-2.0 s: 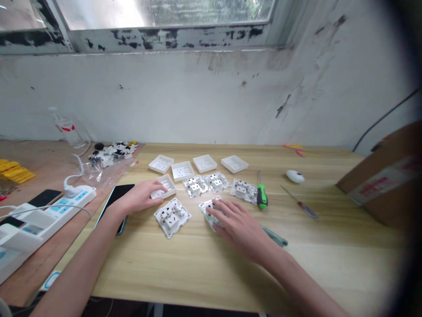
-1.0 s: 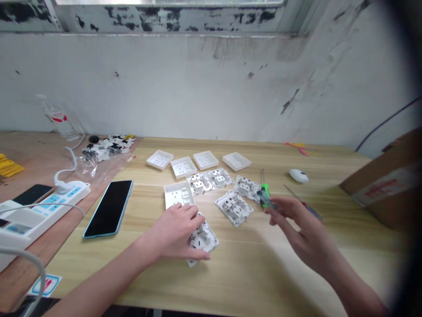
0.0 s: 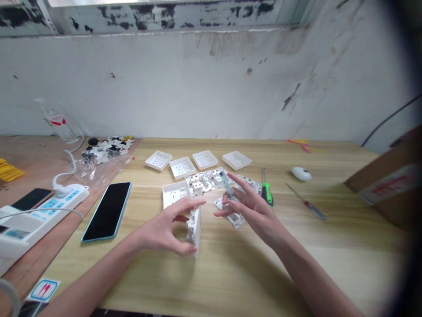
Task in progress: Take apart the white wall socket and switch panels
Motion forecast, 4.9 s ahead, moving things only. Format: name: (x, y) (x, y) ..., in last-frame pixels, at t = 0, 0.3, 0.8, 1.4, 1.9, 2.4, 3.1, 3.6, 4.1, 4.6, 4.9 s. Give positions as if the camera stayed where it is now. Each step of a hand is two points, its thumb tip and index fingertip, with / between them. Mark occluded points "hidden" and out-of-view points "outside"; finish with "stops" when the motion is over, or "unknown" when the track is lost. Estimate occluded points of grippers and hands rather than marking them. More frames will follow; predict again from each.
white socket panel: (194, 229) (200, 223) (193, 217) (195, 215) (196, 215) (196, 216) (196, 216) (195, 215) (197, 216) (201, 213) (199, 211)
teal tester screwdriver: (228, 187) (231, 188) (237, 211) (236, 233) (230, 231) hidden hidden hidden hidden hidden (223, 210)
left hand: (194, 248)/(206, 201) (194, 245)/(201, 218) (193, 236)/(195, 194) (196, 222)/(197, 206) (198, 221)/(199, 204) (198, 222)/(201, 205) (200, 221)/(202, 205) (198, 219)/(200, 205) (199, 221)/(201, 205) (202, 218)/(203, 204) (201, 216)/(200, 202)
right hand: (233, 199)/(229, 172) (233, 194)/(223, 188) (233, 209)/(232, 211) (231, 232)/(220, 220) (220, 221)/(212, 213) (216, 220)/(210, 220) (218, 219)/(216, 229) (218, 217)/(216, 221) (218, 216)/(207, 213) (222, 222)/(212, 215) (216, 207)/(210, 211)

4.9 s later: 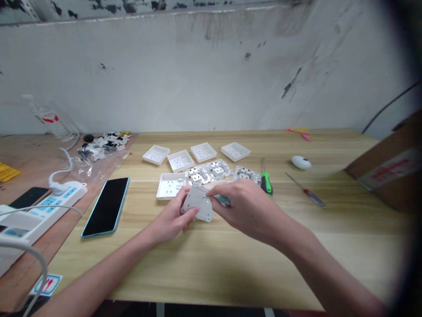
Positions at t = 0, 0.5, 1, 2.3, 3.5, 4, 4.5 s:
white socket panel: (198, 203) (193, 195) (197, 200) (196, 207) stops
teal tester screwdriver: (221, 200) (228, 209) (233, 211) (223, 213) (202, 186) (200, 189) (222, 197)
left hand: (200, 208)/(199, 194) (194, 198)/(190, 184) (196, 209)/(195, 187) (194, 212)/(194, 184) (195, 213)/(197, 185) (195, 211)/(193, 194) (195, 207)/(197, 192)
right hand: (215, 198)/(209, 202) (220, 202)/(211, 201) (223, 208)/(212, 204) (212, 209)/(202, 206) (206, 194)/(204, 204) (204, 186)/(204, 195) (212, 200)/(203, 199)

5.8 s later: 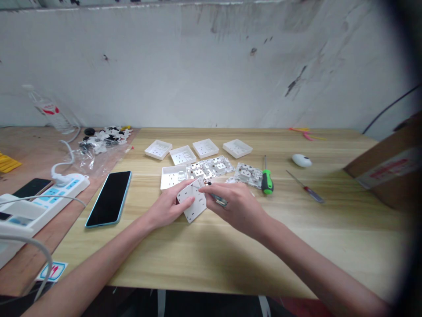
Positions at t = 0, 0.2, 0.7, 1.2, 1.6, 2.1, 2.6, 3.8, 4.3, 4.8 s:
teal tester screwdriver: (218, 199) (215, 204) (221, 209) (214, 205) (201, 195) (208, 213) (211, 217) (204, 215) (206, 196) (202, 214)
left hand: (194, 198)/(198, 181) (195, 199)/(199, 181) (197, 208)/(197, 184) (196, 207)/(196, 186) (195, 206)/(198, 186) stops
right hand: (207, 194)/(199, 194) (205, 197)/(197, 193) (211, 204)/(202, 201) (205, 203)/(196, 199) (199, 194)/(196, 201) (200, 204)/(193, 201) (202, 208)/(194, 205) (199, 207)/(198, 212) (200, 196)/(190, 197) (198, 206)/(195, 210)

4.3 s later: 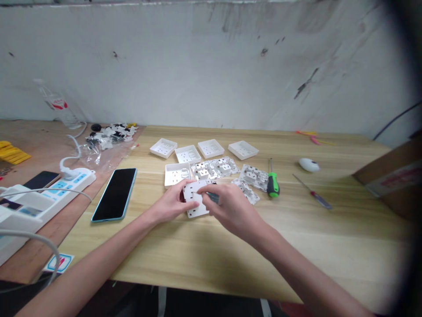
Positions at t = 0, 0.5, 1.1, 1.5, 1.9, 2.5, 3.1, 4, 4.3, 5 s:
white socket panel: (197, 199) (197, 195) (198, 201) (199, 201) (199, 197) (204, 202) (197, 209) stops
teal tester screwdriver: (212, 196) (207, 214) (204, 186) (200, 184) (233, 188) (235, 209) (249, 219) (247, 216) stops
small white plastic insert: hidden hidden hidden hidden hidden hidden hidden (185, 202) (168, 197) (157, 211)
left hand: (200, 203)/(200, 186) (200, 202)/(200, 184) (201, 203)/(200, 186) (202, 203)/(201, 189) (198, 202)/(199, 182) (192, 207)/(210, 202) (183, 221)/(202, 217) (193, 203)/(194, 202) (174, 192)/(173, 190) (218, 206)/(223, 206)
right hand: (206, 196)/(197, 197) (203, 206)/(201, 210) (204, 189)/(195, 197) (203, 191)/(197, 200) (222, 187)/(213, 189) (249, 219)/(238, 216) (254, 216)/(244, 207) (249, 230)/(248, 233) (243, 229)/(241, 231) (223, 207)/(224, 206)

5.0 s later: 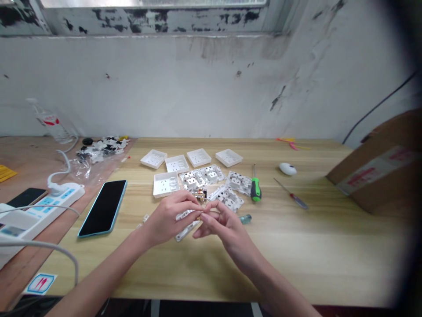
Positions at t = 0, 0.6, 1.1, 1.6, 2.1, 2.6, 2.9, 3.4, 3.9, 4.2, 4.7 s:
green and black screwdriver: (255, 188) (255, 188) (260, 185) (283, 163) (212, 174) (212, 175) (214, 175) (213, 176) (213, 174) (212, 176) (209, 174)
small brass screw terminal: (204, 209) (196, 192) (176, 190) (163, 177) (171, 182) (172, 184) (172, 184) (171, 182) stops
left hand: (200, 212)/(205, 211) (193, 196)/(197, 187) (176, 190)/(177, 188) (164, 179)/(166, 174) (171, 185)/(172, 183) (172, 187)/(173, 184) (172, 186)/(173, 183) (171, 185)/(173, 182) stops
right hand: (203, 212)/(205, 211) (217, 201)/(217, 204) (258, 191)/(263, 186) (315, 151)/(292, 155) (228, 163)/(224, 167) (228, 165)/(224, 169) (230, 166)/(225, 170) (230, 168)/(226, 169) (230, 168)/(225, 168) (229, 169)/(225, 169) (214, 181)/(216, 168)

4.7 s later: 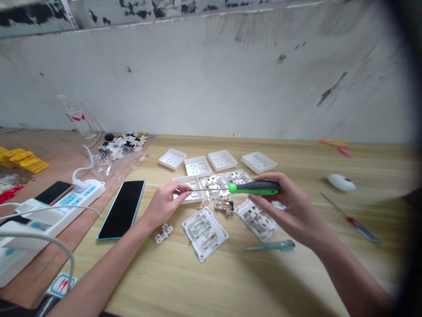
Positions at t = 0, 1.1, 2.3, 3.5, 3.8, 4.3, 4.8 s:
green and black screwdriver: (243, 188) (240, 201) (238, 201) (236, 207) stops
small brass screw terminal: (190, 190) (188, 187) (185, 183) (184, 190) stops
left hand: (190, 192)/(193, 190) (187, 191)/(191, 188) (184, 183)/(188, 181) (185, 188)/(185, 192) (184, 189)/(180, 203) (182, 188)/(173, 201) (182, 184)/(173, 198)
right hand: (251, 199)/(253, 181) (239, 204)/(233, 199) (235, 204)/(231, 199) (236, 206)/(231, 217) (237, 208)/(228, 209) (235, 210)/(225, 204) (234, 204)/(226, 202)

